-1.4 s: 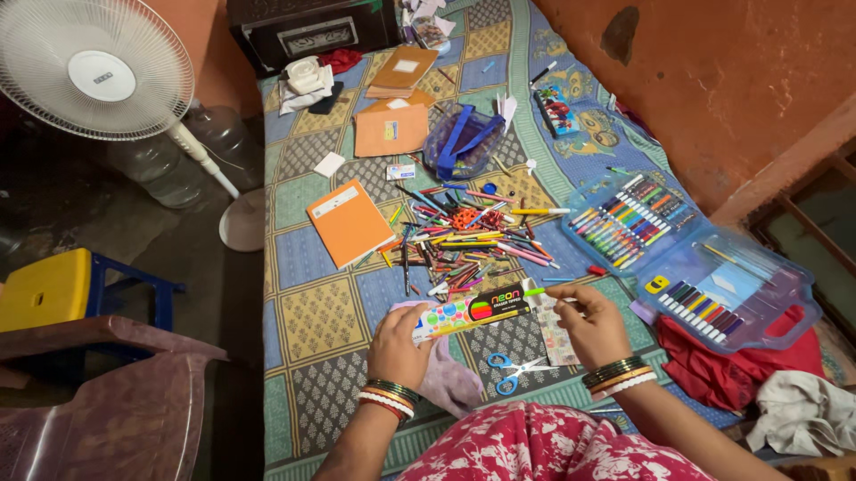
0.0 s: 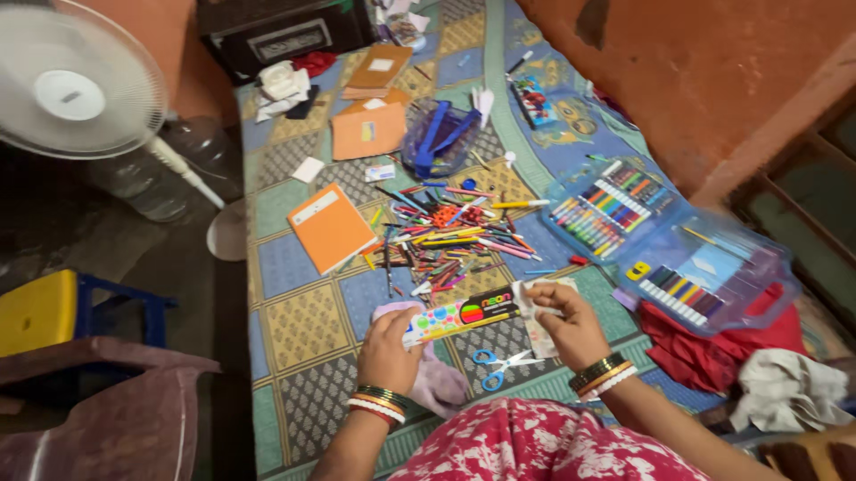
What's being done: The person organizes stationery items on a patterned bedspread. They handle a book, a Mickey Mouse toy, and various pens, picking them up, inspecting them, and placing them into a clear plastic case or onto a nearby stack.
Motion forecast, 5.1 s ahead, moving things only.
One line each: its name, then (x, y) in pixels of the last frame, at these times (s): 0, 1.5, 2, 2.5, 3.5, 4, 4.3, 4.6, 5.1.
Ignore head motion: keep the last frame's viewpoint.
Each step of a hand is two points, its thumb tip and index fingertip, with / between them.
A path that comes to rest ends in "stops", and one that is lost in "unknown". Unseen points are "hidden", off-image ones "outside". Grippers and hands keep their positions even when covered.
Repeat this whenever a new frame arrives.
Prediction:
neon pencil box: (461, 315) (480, 311) (463, 311) (444, 321) (459, 319) (487, 307) (515, 300) (541, 296) (557, 294)
yellow pencil: hidden (570, 324) (622, 321) (621, 276) (582, 275) (605, 263) (628, 257) (644, 263) (678, 250)
left hand: (421, 340)/(414, 306) (444, 331)/(441, 295) (429, 336)/(421, 302) (409, 352)/(396, 319) (426, 356)/(414, 319) (456, 339)/(444, 308) (481, 332)/(468, 300) (504, 331)/(492, 298) (525, 332)/(513, 297)
right hand: (539, 317)/(531, 295) (580, 359)/(588, 348) (594, 337)/(595, 337) (599, 285)/(597, 281) (548, 284)/(546, 280) (576, 268)/(574, 266) (599, 260)/(594, 263) (617, 264)/(611, 268) (646, 258)/(644, 255)

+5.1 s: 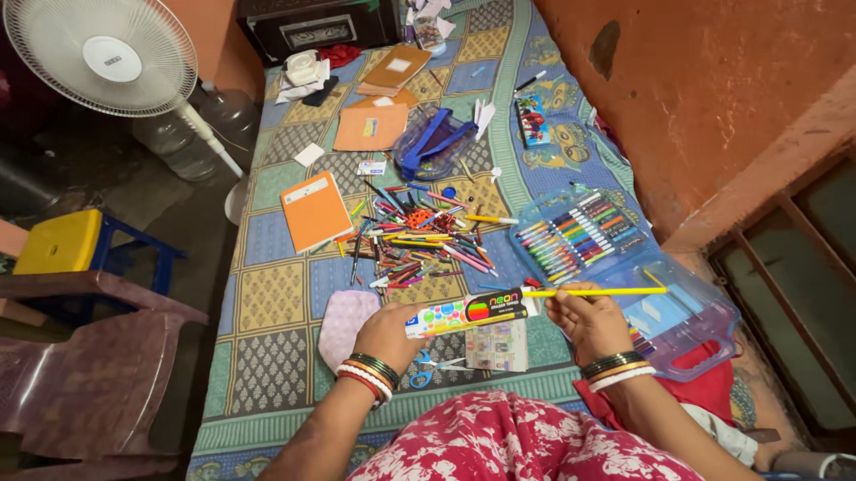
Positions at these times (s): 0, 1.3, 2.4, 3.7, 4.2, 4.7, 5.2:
neon pencil box: (465, 313) (465, 317) (462, 306) (466, 304) (463, 309) (472, 318) (509, 324)
yellow pencil: (595, 293) (571, 288) hidden hidden hidden hidden hidden
left hand: (426, 342)/(424, 307) (423, 346)/(419, 312) (425, 337)/(419, 306) (428, 336)/(421, 303) (427, 339)/(420, 306) (433, 351)/(429, 316) (457, 348)/(464, 310)
right hand: (564, 295)/(564, 291) (607, 281)/(623, 273) (510, 307)/(517, 281) (539, 286)/(536, 281) (532, 293)/(528, 290) (527, 312)/(532, 304) (558, 321)/(565, 310)

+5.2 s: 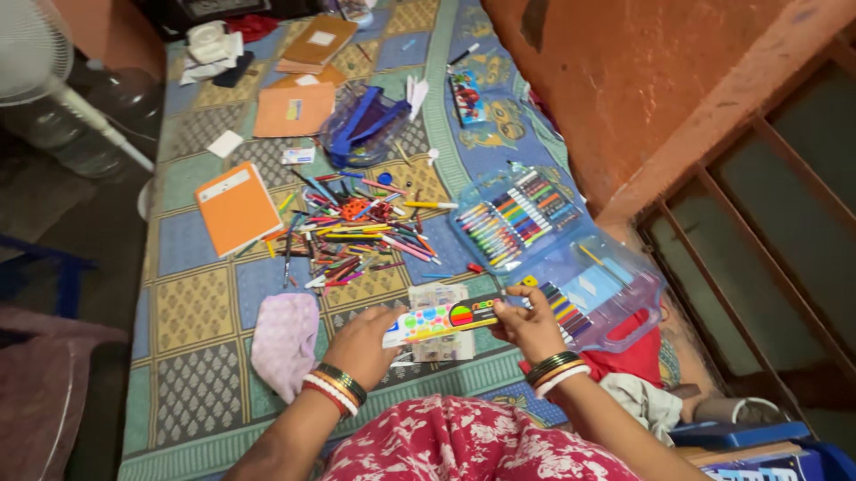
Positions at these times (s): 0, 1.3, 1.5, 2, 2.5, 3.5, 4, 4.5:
neon pencil box: (448, 318) (582, 276) (578, 267) (580, 271) (574, 275) (543, 284) stops
clear blue plastic art case: (554, 254) (554, 254) (554, 254) (554, 254) (554, 254) (554, 260) (527, 266) (510, 281)
left hand: (397, 349)/(402, 308) (430, 307)/(432, 261) (426, 311)/(430, 264) (415, 317)/(416, 273) (411, 323)/(409, 282) (342, 360)/(332, 321) (299, 376)/(291, 339) (298, 369)/(292, 338)
right hand: (499, 306)/(505, 294) (617, 322)/(631, 325) (605, 308)/(631, 296) (565, 311)/(573, 300) (549, 324)/(569, 297) (544, 338)/(556, 335) (481, 333)/(501, 334) (448, 332)/(455, 332)

